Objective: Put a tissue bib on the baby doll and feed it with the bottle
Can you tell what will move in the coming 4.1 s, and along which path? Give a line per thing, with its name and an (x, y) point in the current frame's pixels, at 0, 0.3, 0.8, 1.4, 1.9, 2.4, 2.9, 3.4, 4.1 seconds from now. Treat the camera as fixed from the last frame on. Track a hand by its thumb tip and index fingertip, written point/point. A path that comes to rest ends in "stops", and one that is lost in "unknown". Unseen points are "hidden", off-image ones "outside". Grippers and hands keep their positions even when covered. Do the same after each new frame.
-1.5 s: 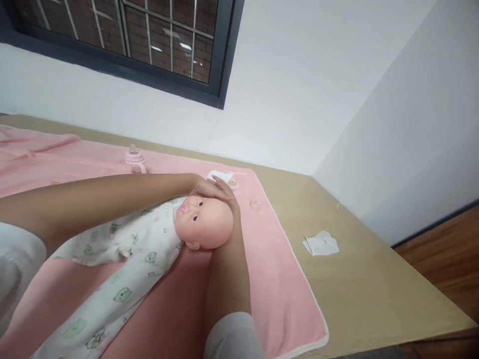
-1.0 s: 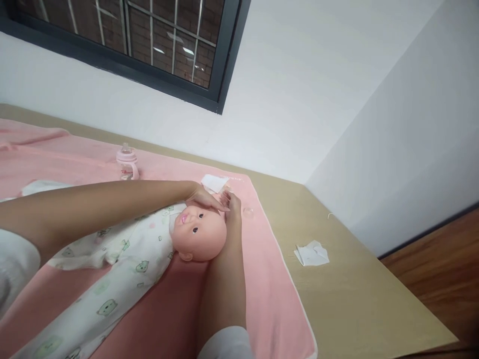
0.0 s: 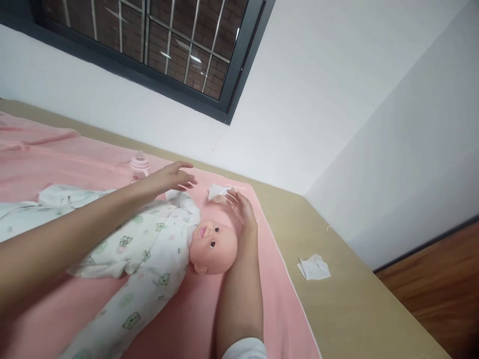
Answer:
white tissue: (219, 191) (231, 199) (193, 227) (190, 214) (183, 181) (193, 241) (191, 245) (192, 247) (195, 236)
left hand: (199, 177)/(194, 167) (191, 173)/(193, 161) (176, 218)/(190, 207) (174, 207)/(177, 210) (170, 168)/(175, 163) (195, 227)/(180, 222) (191, 232)/(179, 226) (191, 232)/(186, 233) (193, 221)/(188, 226)
right hand: (236, 190)/(232, 190) (243, 177)/(242, 189) (176, 173)/(201, 197) (188, 170)/(194, 159) (196, 168)/(207, 147) (236, 193)/(237, 191) (228, 205)/(228, 203) stops

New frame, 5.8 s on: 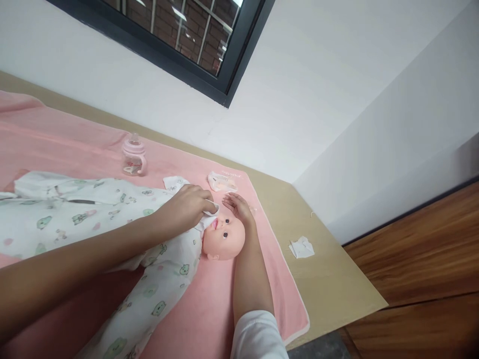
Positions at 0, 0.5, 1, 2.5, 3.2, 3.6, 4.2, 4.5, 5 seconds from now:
left hand: (198, 207)/(208, 218) (192, 217)/(208, 228) (191, 217)/(206, 226) (189, 218)/(200, 228) (199, 211)/(198, 217) (206, 209)/(207, 213) (198, 208)/(207, 216) (196, 217)/(206, 227) (197, 216)/(205, 224)

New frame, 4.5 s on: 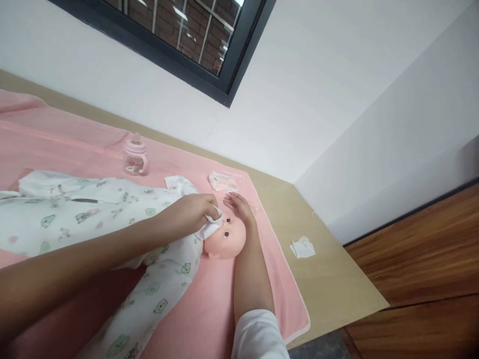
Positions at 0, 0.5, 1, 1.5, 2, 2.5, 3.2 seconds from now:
white tissue: (210, 226) (211, 223) (212, 221) (206, 185) (193, 183) (231, 186) (224, 171)
left hand: (197, 216)/(207, 226) (199, 215)/(207, 224) (204, 211)/(208, 222) (199, 186)/(203, 188) (192, 182)/(197, 187) (130, 129)/(133, 131) (120, 133)/(120, 135)
right hand: (230, 194)/(231, 192) (230, 194)/(230, 192) (229, 195)/(230, 193) (223, 180)/(223, 157) (193, 187)/(202, 182) (241, 179)/(246, 174) (232, 171)/(231, 166)

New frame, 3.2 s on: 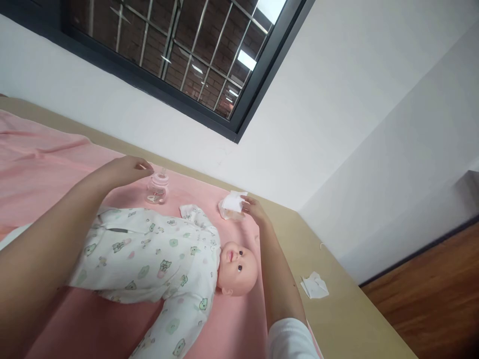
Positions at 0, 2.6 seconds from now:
pink baby bottle: (158, 186) (185, 182)
left hand: (153, 171)/(150, 171) (190, 187)/(188, 171)

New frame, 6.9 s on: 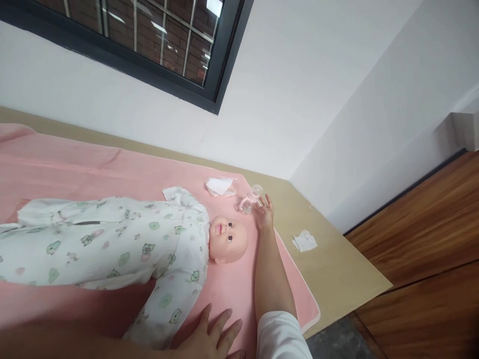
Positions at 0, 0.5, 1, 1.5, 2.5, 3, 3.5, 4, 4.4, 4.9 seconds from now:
pink baby bottle: (250, 200) (250, 200) (250, 200) (250, 200) (250, 200) (250, 201) (251, 192) (252, 181) (203, 197) (187, 195)
clear bottle cap: (257, 190) (257, 190) (257, 190) (257, 190) (257, 190) (256, 191) (261, 182) (268, 171) (218, 175) (203, 176)
left hand: outside/(241, 350) outside/(241, 351) outside/(239, 351) outside/(234, 355) outside/(241, 353) outside/(240, 351) outside (219, 219)/(230, 199) (197, 197)/(197, 157) (197, 208)/(209, 184)
right hand: (259, 204)/(265, 194) (257, 211)/(254, 208) (257, 210)/(255, 209) (258, 210)/(257, 208) (263, 201)/(265, 194) (250, 195)/(263, 187) unknown

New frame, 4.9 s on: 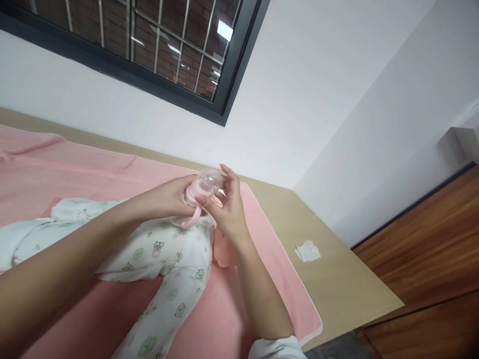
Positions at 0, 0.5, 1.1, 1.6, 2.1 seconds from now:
pink baby bottle: (195, 198) (189, 197) (185, 198) (184, 199) (171, 178)
clear bottle cap: (210, 182) (209, 194) (206, 197) (206, 200) (248, 184)
left hand: (204, 210)/(215, 189) (188, 203)/(204, 190) (182, 203)/(201, 189) (179, 205)/(198, 193) (169, 184)/(179, 170)
right hand: (194, 196)/(214, 165) (194, 202)/(201, 180) (193, 207)/(196, 185) (191, 209)/(195, 187) (240, 185)/(253, 175)

